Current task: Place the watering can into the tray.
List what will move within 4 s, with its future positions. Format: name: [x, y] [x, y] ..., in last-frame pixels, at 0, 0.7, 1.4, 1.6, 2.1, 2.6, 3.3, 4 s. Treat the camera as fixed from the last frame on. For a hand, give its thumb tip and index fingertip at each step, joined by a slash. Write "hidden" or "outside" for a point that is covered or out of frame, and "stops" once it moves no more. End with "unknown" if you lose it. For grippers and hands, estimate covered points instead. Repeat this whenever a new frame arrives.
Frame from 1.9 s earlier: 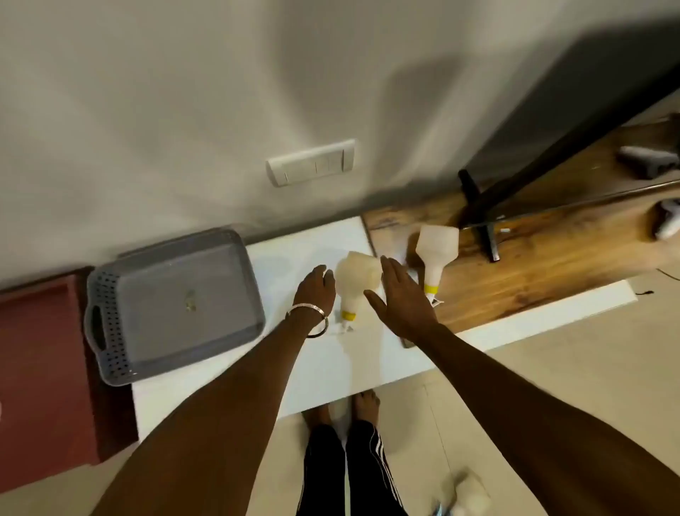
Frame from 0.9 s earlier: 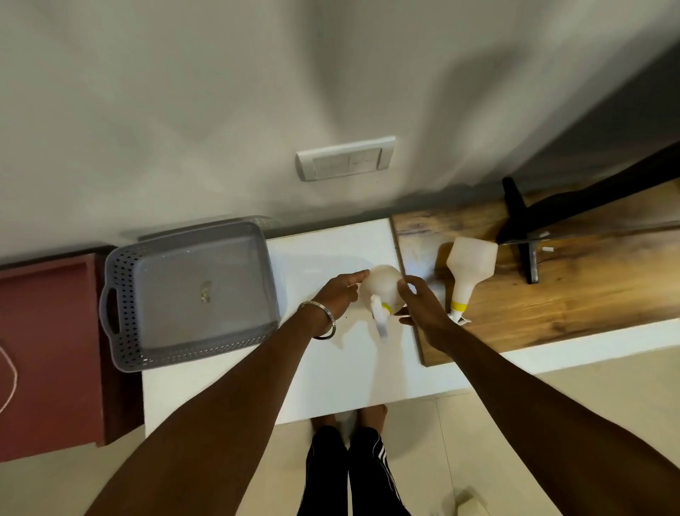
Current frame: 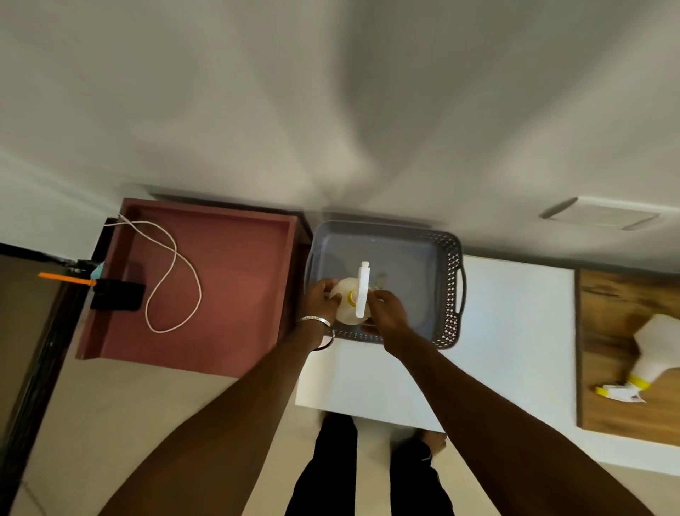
spray bottle with white nozzle and yellow collar: [352, 300] [336, 309] stops
spray bottle with yellow nozzle tip: [657, 349] [657, 349] [657, 349] [657, 349] [657, 349] [657, 349] [658, 347] outside
left hand: [338, 299]/[339, 286] [331, 308]/[329, 297] [300, 273]/[304, 260] [326, 282]/[325, 272] [537, 385]/[540, 377] [674, 358]/[662, 351] [648, 330]/[648, 335] outside
right hand: [367, 291]/[366, 297] [346, 306]/[346, 309] [375, 299]/[390, 289] [430, 322]/[444, 302] outside outside [679, 360]/outside outside

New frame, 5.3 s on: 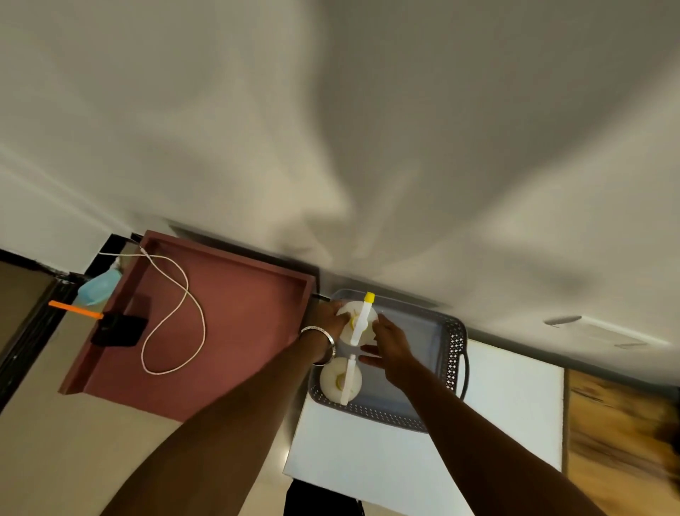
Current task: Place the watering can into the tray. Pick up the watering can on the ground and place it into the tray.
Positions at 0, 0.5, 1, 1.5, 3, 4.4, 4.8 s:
left hand: [347, 316]/[348, 307] [346, 320]/[351, 318] [344, 316]/[347, 313] [306, 416]/[299, 404] outside outside outside
right hand: [376, 321]/[377, 315] [366, 320]/[366, 324] [372, 323]/[381, 316] [380, 399]/[394, 365] outside outside outside

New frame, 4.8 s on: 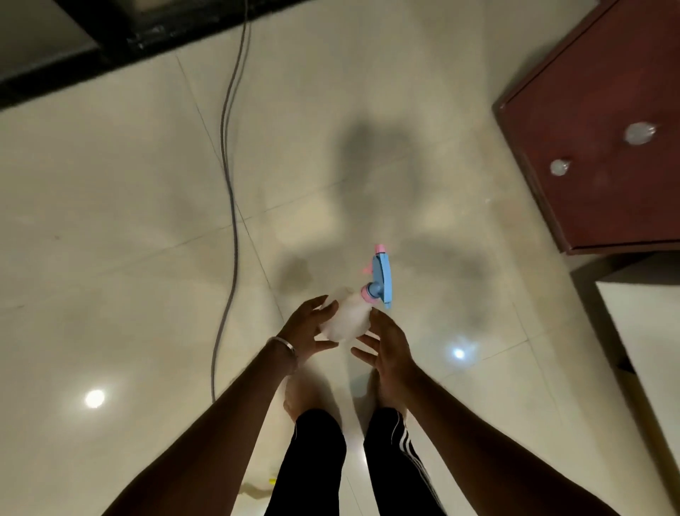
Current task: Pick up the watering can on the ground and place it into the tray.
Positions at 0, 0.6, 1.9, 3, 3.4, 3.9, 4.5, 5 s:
spray bottle with blue head and pink tip: [350, 314] outside outside outside outside outside stops
left hand: [337, 304]/[333, 300] outside outside outside outside outside outside outside
right hand: [368, 314]/[363, 311] outside outside outside outside outside outside outside

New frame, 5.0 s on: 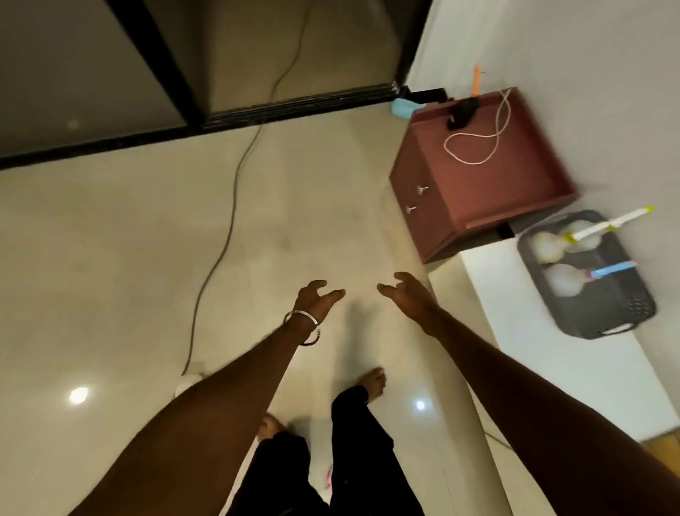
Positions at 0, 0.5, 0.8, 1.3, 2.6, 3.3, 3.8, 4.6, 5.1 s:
spray bottle with white head and blue tip: [189, 384] [189, 384] [189, 384] [189, 384] [175, 365] [192, 297] [339, 260] [614, 242] outside
left hand: [343, 291]/[329, 284] [163, 383]/[158, 382] [131, 402]/[127, 407] [189, 380]/[171, 383] [158, 369]/[159, 364] [171, 294]/[181, 289] [322, 246]/[329, 242] [621, 217]/[619, 223] outside
right hand: [376, 284]/[393, 276] [189, 359]/[212, 335] [147, 380]/[167, 357] [187, 378]/[195, 366] [175, 351]/[172, 355] [188, 287]/[189, 286] [356, 252]/[348, 249] [651, 245]/[634, 247] outside

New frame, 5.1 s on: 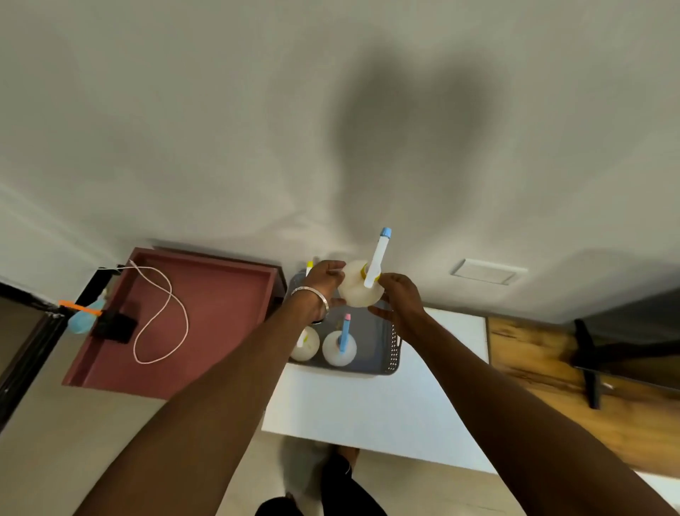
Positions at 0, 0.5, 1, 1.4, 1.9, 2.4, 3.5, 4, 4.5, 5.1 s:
spray bottle with white head and blue tip: [361, 282] [353, 283] [346, 301] stops
left hand: [342, 276]/[346, 266] [342, 278]/[342, 271] [340, 296]/[336, 296] [339, 299]/[336, 303] [336, 298]/[334, 298] [340, 285]/[344, 286] outside outside outside outside
right hand: [378, 277]/[376, 280] [363, 277]/[363, 276] [352, 297]/[351, 295] [353, 301]/[350, 301] [353, 301]/[350, 300] [354, 297]/[365, 287] outside outside outside outside

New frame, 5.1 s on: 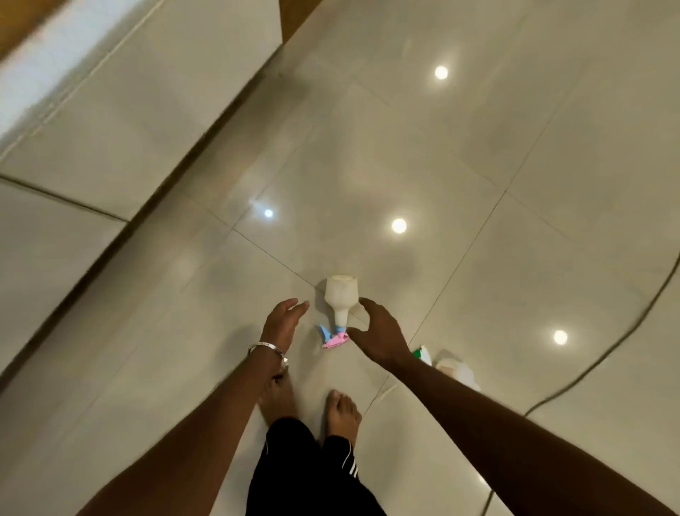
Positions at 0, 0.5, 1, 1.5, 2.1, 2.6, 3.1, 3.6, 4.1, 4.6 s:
spray bottle with pink head and blue trigger: [341, 299] [341, 299] [339, 300] [302, 297] outside hidden outside outside outside outside
left hand: [308, 304]/[301, 300] [319, 294]/[320, 286] [314, 300]/[325, 287] [260, 311]/[270, 283] outside unknown
right hand: [346, 329]/[363, 301] [343, 312]/[357, 279] [347, 295]/[353, 273] [310, 288]/[311, 276] outside unknown

